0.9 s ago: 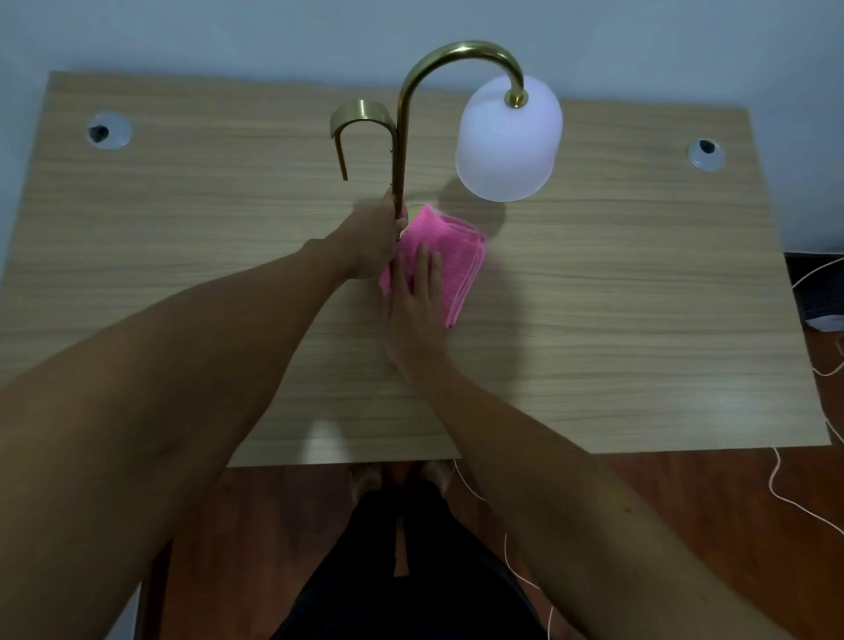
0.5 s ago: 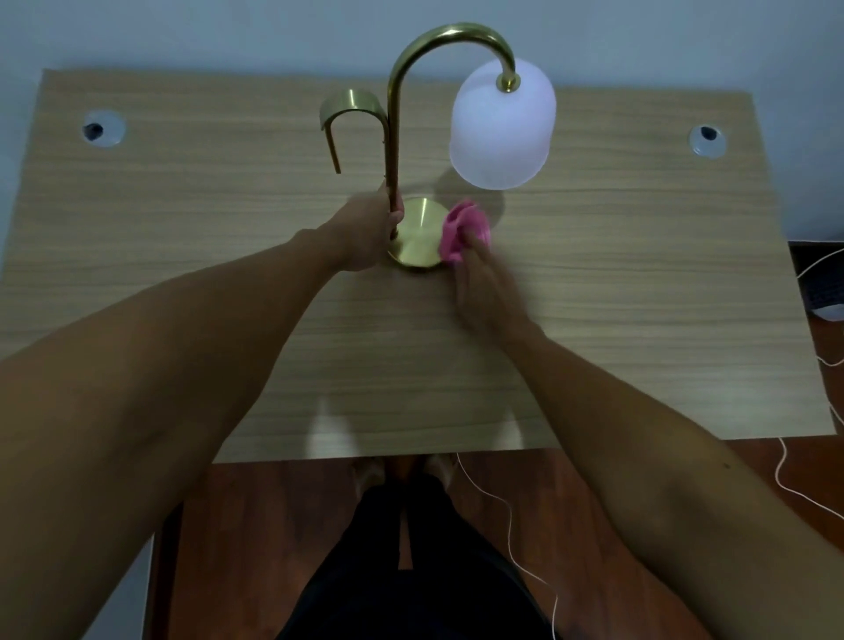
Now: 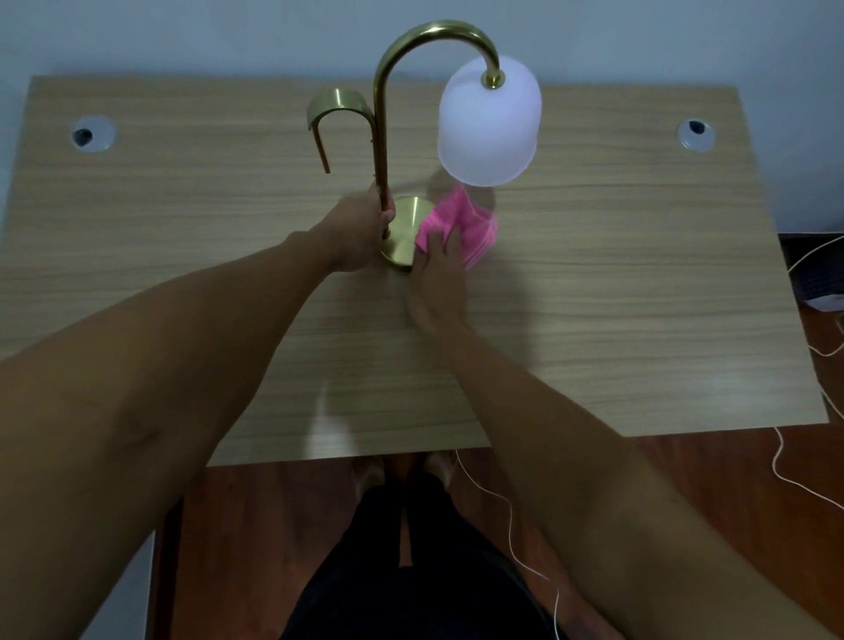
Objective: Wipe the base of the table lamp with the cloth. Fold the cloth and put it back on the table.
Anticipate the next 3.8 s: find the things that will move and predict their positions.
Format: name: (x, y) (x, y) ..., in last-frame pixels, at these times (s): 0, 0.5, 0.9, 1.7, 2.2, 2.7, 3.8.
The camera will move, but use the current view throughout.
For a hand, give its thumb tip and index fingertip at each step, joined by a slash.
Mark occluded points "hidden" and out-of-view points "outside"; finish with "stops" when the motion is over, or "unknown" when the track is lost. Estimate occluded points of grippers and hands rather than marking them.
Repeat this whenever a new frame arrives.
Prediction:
pink cloth: (459, 227) (351, 296) (495, 269) (411, 256) (502, 292) (501, 321) (613, 338)
left hand: (393, 208)/(393, 211) (393, 209)/(387, 210) (355, 206)/(352, 199) (396, 174)/(393, 190) (382, 220)/(376, 234) (466, 305)/(473, 308) (577, 332)/(584, 326)
right hand: (420, 261)/(426, 235) (353, 283)/(345, 299) (509, 240)/(502, 242) (398, 311)/(395, 284) (538, 281)/(522, 259) (541, 304)/(534, 295) (652, 311)/(654, 297)

